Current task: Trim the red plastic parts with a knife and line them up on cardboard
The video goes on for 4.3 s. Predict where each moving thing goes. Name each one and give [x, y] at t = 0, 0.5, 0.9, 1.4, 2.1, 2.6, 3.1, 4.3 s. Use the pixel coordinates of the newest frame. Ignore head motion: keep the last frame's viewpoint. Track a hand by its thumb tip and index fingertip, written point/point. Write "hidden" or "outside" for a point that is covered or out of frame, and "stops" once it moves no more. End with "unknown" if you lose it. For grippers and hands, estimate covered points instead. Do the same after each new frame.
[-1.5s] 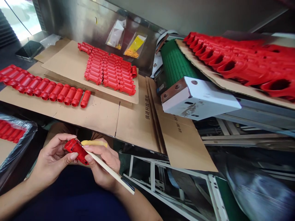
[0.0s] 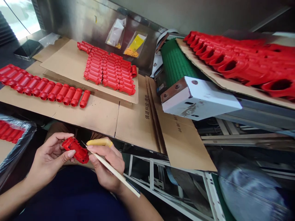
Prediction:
cream utility knife: [114, 173] [110, 173] [95, 182] [117, 167] [112, 176] [111, 175] [114, 170] [135, 158]
red plastic tube part: [76, 150] [76, 152] [71, 147] [75, 150] [77, 153] [76, 151] [75, 152] [105, 133]
left hand: [76, 148]/[72, 137] [77, 151]/[74, 139] [78, 151]/[74, 139] [73, 149]/[72, 137] [75, 151]/[74, 137] [76, 151]/[75, 137] [75, 148]/[72, 137] [101, 129]/[98, 119]
right hand: [91, 155]/[87, 149] [87, 158]/[83, 150] [80, 155]/[75, 151] [94, 158]/[91, 151] [87, 161]/[82, 153] [86, 158]/[82, 153] [89, 158]/[86, 151] [116, 139]/[113, 136]

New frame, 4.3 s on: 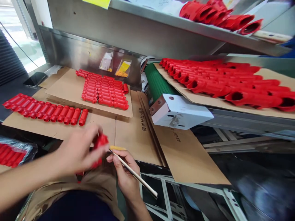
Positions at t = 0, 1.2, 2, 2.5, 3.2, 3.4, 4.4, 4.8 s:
cream utility knife: [134, 174] hidden [116, 170] [121, 178] [104, 205] [117, 204] [111, 197] [120, 181]
red plastic tube part: [99, 149] [78, 82] [76, 85] stops
red plastic tube part: [82, 74] [82, 74] [85, 167] [88, 168] [81, 162] [76, 159] stops
left hand: [98, 146]/[95, 136] [78, 84]/[78, 80] [80, 170]/[75, 165] [79, 159]/[75, 166] [82, 155]/[79, 144] [76, 155]/[74, 143] [76, 156]/[77, 148] [75, 157]/[75, 150]

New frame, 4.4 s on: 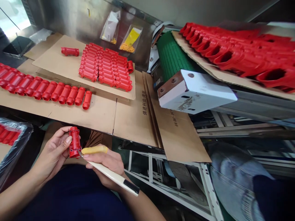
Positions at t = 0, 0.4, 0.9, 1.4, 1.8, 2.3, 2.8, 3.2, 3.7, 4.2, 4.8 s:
cream utility knife: [111, 175] [120, 160] [105, 173] [105, 177] [120, 167] [110, 163] [112, 175] [111, 175] [113, 173] [105, 184] [101, 144]
red plastic tube part: [74, 142] [75, 141] [75, 146] [75, 146] [77, 150] [68, 144] [69, 146] [68, 146] [67, 147] [69, 143] [70, 147]
left hand: [74, 136]/[75, 129] [73, 138]/[73, 131] [78, 148]/[75, 147] [78, 148]/[75, 147] [74, 145]/[73, 135] [76, 148]/[73, 137] [77, 146]/[75, 140] [75, 148]/[73, 140] [72, 148]/[70, 140] [75, 142]/[67, 129] [74, 150]/[69, 139]
right hand: [86, 164]/[82, 160] [99, 147]/[97, 142] [85, 155]/[81, 150] [87, 154]/[82, 151] [98, 148]/[94, 144] [88, 150]/[86, 149] [87, 160]/[84, 152] [87, 158]/[84, 153] [89, 161]/[86, 155] [87, 159]/[82, 155] [94, 144]/[90, 144]

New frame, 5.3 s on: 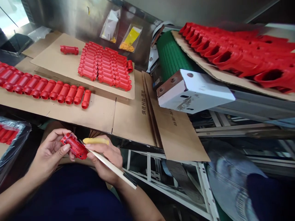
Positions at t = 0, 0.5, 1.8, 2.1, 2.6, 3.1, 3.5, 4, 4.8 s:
cream utility knife: [111, 168] [106, 169] [109, 176] [102, 182] [118, 159] [120, 173] [123, 174] [132, 161] [139, 145]
red plastic tube part: [75, 146] [75, 149] [76, 151] [73, 149] [76, 150] [71, 145] [72, 147] [88, 130] [85, 124]
left hand: [71, 144]/[71, 135] [74, 148]/[72, 138] [77, 152]/[73, 141] [77, 152]/[72, 143] [71, 148]/[69, 138] [66, 139]/[66, 129] [65, 140]/[69, 129] [97, 122]/[92, 118] [93, 111]/[96, 115]
right hand: [90, 151]/[86, 145] [84, 155]/[79, 148] [85, 159]/[81, 152] [81, 158]/[77, 152] [96, 152]/[94, 147] [96, 157]/[93, 154] [97, 160]/[95, 157] [112, 146]/[108, 145] [124, 144]/[116, 145]

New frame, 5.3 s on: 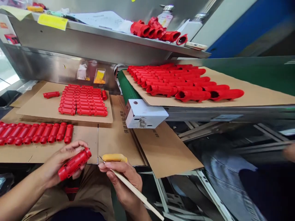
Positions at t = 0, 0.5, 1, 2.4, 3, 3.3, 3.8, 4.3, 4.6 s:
cream utility knife: [131, 188] [109, 202] [109, 209] outside [116, 220] [115, 214] [122, 219] [129, 170] [133, 177]
red plastic tube part: [74, 164] [61, 195] [62, 197] [66, 197] [64, 202] [64, 204] [83, 144] [81, 134] [80, 149]
left hand: [84, 146]/[87, 146] [75, 176]/[79, 180] [76, 178]/[79, 184] [77, 181]/[80, 184] [76, 181]/[80, 185] [77, 181]/[79, 186] [89, 139]/[86, 137] [90, 131]/[85, 129] [87, 138]/[88, 134]
right hand: [106, 172]/[102, 167] [83, 198]/[77, 188] [82, 202]/[76, 194] outside/[74, 220] [86, 208]/[80, 199] [85, 206]/[80, 197] [97, 195]/[92, 192] [118, 166]/[113, 162] [117, 170]/[112, 163]

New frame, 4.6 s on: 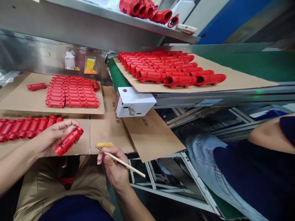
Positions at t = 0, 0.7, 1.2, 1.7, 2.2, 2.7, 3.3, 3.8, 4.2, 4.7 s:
cream utility knife: [121, 162] [113, 180] [109, 185] [110, 164] [119, 166] [127, 161] [117, 155] [91, 166] [90, 175] [87, 201]
red plastic tube part: [36, 87] [36, 87] [36, 87] [36, 87] [36, 87] [36, 87] [51, 133] [61, 169] [59, 165] [49, 171]
red plastic tube part: [69, 141] [60, 167] [59, 174] [61, 175] [72, 149] [66, 126] stops
left hand: [76, 129]/[78, 126] [70, 149]/[77, 152] [70, 155]/[78, 158] [71, 157]/[78, 160] [79, 135]/[78, 136] [66, 106]/[62, 106] [44, 131]/[49, 124] [54, 172]/[54, 172] [51, 170]/[47, 160] [42, 168]/[45, 156]
right hand: [106, 157]/[102, 152] [85, 171]/[82, 164] [81, 175]/[75, 170] [86, 169]/[80, 164] [98, 176]/[91, 171] [105, 154]/[101, 154] [95, 148]/[95, 147] [66, 166]/[73, 170] [65, 173]/[67, 174] [60, 200]/[55, 187]

